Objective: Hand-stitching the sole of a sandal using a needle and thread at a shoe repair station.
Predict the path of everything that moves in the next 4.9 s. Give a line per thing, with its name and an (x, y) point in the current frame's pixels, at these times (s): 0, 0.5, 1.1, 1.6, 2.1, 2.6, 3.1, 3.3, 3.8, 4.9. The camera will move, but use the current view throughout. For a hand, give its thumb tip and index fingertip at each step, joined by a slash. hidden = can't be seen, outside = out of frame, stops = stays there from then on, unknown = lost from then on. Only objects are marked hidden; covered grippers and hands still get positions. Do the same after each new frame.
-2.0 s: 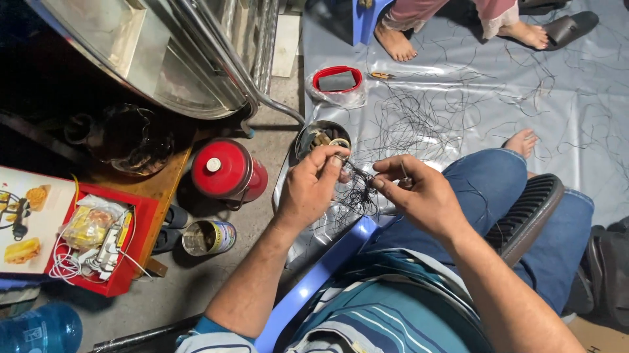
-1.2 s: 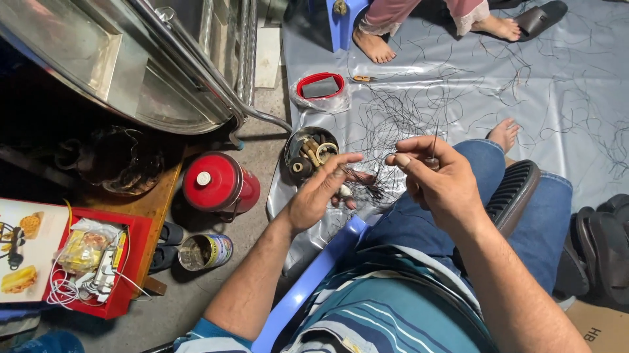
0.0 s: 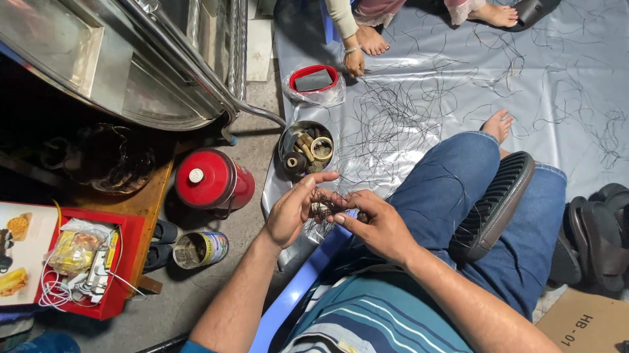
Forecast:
tangled black thread: (326, 208) (326, 214) (325, 216) (330, 194) (341, 194) (352, 189) (349, 218) (340, 213) (325, 209) (328, 186)
stitching awl needle: (362, 215) (363, 215) (363, 216) (381, 199) (398, 183) (387, 196) (374, 205) (367, 208) (354, 214) (380, 177)
left hand: (310, 181)/(335, 173) (329, 234)/(336, 181) (323, 207)/(330, 184) (301, 180)/(301, 158) (311, 188)/(318, 151) (354, 206)/(356, 182) (350, 235)/(360, 217) (341, 229)/(345, 214) (315, 184)/(324, 179) (318, 180)/(320, 172)
right hand: (335, 217)/(341, 210) (341, 213)/(342, 211) (341, 217)/(344, 214) (358, 194)/(355, 194) (371, 177)/(372, 179) (359, 191)/(358, 190) (346, 204)/(346, 203) (347, 206)/(342, 199) (333, 216)/(334, 198) (359, 174)/(358, 167)

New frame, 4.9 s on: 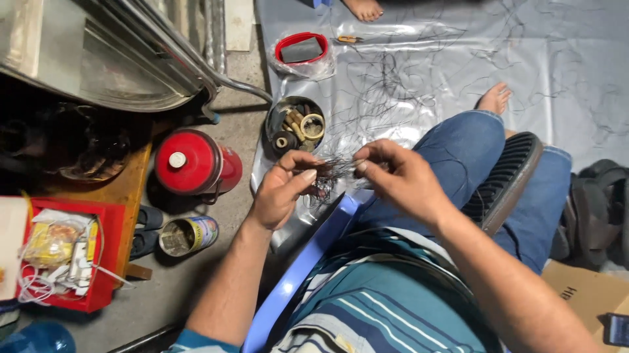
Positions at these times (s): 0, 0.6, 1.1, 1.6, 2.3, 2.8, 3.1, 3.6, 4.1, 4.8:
tangled black thread: (327, 176) (337, 161) (269, 158) (275, 174) (256, 182) (272, 178) (283, 178) (263, 172) (249, 226) (296, 225)
stitching awl needle: (385, 167) (399, 123) hidden hidden (454, 133) (451, 169) (526, 184) outside (619, 225) (569, 266)
left hand: (316, 171)/(318, 160) (320, 178)/(323, 153) (260, 130)/(257, 133) (269, 144)/(265, 139) (242, 154)/(245, 154) (260, 148)/(263, 152) (245, 145)/(250, 153) (192, 142)/(201, 146) (188, 199)/(183, 198) (419, 197)/(416, 176)
right hand: (361, 163)/(360, 155) (373, 126)/(368, 116) (355, 146)/(350, 149) (305, 173)/(304, 160) (414, 121)/(408, 124) (421, 169)/(411, 171) (481, 182)/(466, 175) (614, 163)/(595, 135) (503, 241)/(512, 213) (537, 251)/(527, 250)

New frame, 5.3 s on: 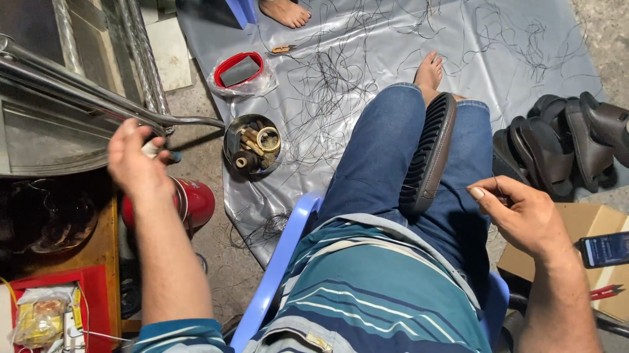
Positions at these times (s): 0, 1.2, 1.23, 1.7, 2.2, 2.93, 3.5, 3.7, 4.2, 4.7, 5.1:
brown sandal with black ribbed sole: (429, 154) (442, 145) (442, 143) (442, 138) (443, 136) (443, 130) stops
tangled black thread: (260, 230) (477, 84) (476, 83) (448, 98) (449, 93) (431, 201) (293, 183) (293, 183) (293, 183) (293, 183) (407, 195)
stitching awl needle: (502, 197) hidden hidden hidden hidden (458, 195) (445, 185) (443, 187) (442, 188) (439, 183) (443, 177)
left hand: (145, 130)/(134, 123) (425, 203)/(424, 166) (425, 202)/(425, 166) (429, 198)/(426, 162) (429, 197)/(427, 157) (425, 196)/(431, 154) (424, 196)/(424, 177) (424, 197)/(423, 177) (425, 196)/(423, 179) (423, 191)/(429, 176) (400, 194)/(407, 187)
right hand: (475, 193)/(470, 194) (504, 28)/(503, 24) (501, 26)/(500, 24) (467, 34)/(465, 29) (476, 29)/(477, 23) (444, 198)/(443, 181) (460, 201)/(440, 176) (460, 200)/(438, 180) (457, 200)/(435, 182) (449, 192)/(436, 181) (450, 187)/(446, 174)

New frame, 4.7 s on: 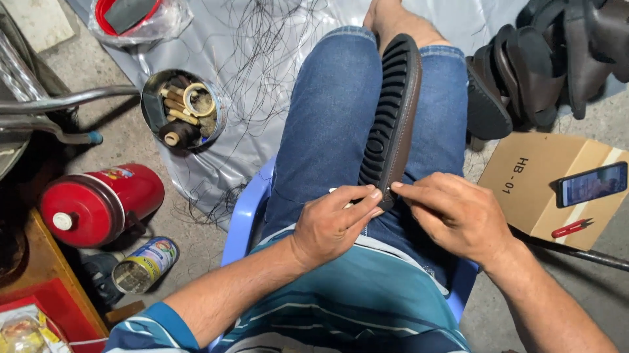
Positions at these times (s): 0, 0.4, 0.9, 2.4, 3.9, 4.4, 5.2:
tangled black thread: (208, 208) (362, 197) (376, 188) (387, 206) (390, 192) (357, 181) (206, 208)
stitching awl needle: (398, 190) (403, 189) (403, 191) (427, 208) (435, 200) (404, 191) (403, 189)
left hand: (378, 207)/(383, 192) (351, 207)/(359, 196) (368, 193)/(376, 173) (376, 209)/(383, 207) (346, 186)/(358, 181) (347, 168)/(334, 167) (382, 208)/(378, 191)
right hand: (411, 201)/(394, 189) (411, 202)/(405, 186) (411, 206)/(403, 183) (405, 214)/(405, 209) (417, 206)/(407, 183) (428, 202)/(396, 181) (420, 211)/(397, 180)

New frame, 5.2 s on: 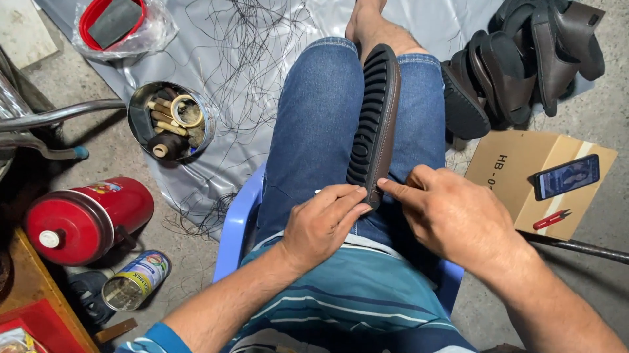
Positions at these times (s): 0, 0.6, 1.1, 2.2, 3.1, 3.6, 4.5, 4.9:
tangled black thread: (200, 218) (200, 218) (376, 202) (383, 200) (377, 194) (398, 174) (203, 221) (203, 221)
stitching awl needle: (387, 188) (377, 181) (389, 192) (423, 207) (404, 198) (434, 181) (396, 188) (394, 186)
left hand: (367, 207)/(363, 191) (364, 206)/(370, 194) (364, 215)/(373, 208) (375, 195)/(381, 192) (344, 205)/(354, 184) (374, 242)/(379, 192) (366, 203)/(369, 177) (371, 205)/(367, 182)
right hand: (404, 208)/(381, 180) (387, 189)/(379, 182) (397, 202)/(386, 193) (394, 204)/(390, 203) (402, 205)/(400, 188) (410, 173)/(405, 166) (422, 204)/(393, 183) (419, 197)/(388, 179)

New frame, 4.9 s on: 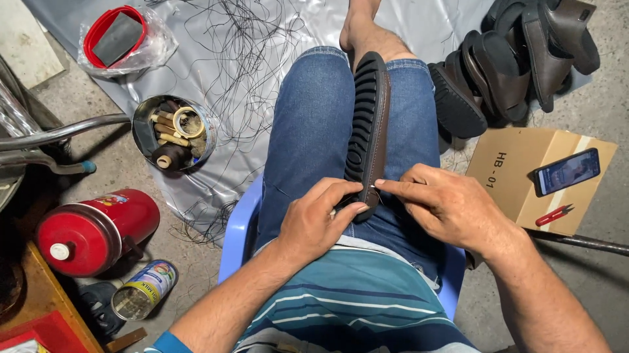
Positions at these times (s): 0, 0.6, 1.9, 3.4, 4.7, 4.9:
brown sandal with black ribbed sole: (368, 134) (367, 131) (372, 138) (380, 136) stops
tangled black thread: (204, 227) (204, 227) (355, 187) (378, 210) (378, 179) (380, 178)
stitching awl needle: (385, 189) (383, 189) (382, 191) (419, 209) (413, 193) (413, 193)
left hand: (362, 208)/(358, 186) (362, 207)/(363, 191) (350, 194)/(354, 173) (367, 216)/(374, 210) (365, 225)/(371, 185) (351, 203)/(370, 186)
right hand: (410, 199)/(379, 183) (398, 206)/(378, 183) (396, 203)/(382, 193) (399, 215)/(397, 215) (389, 183)/(384, 177) (390, 186)/(387, 180)

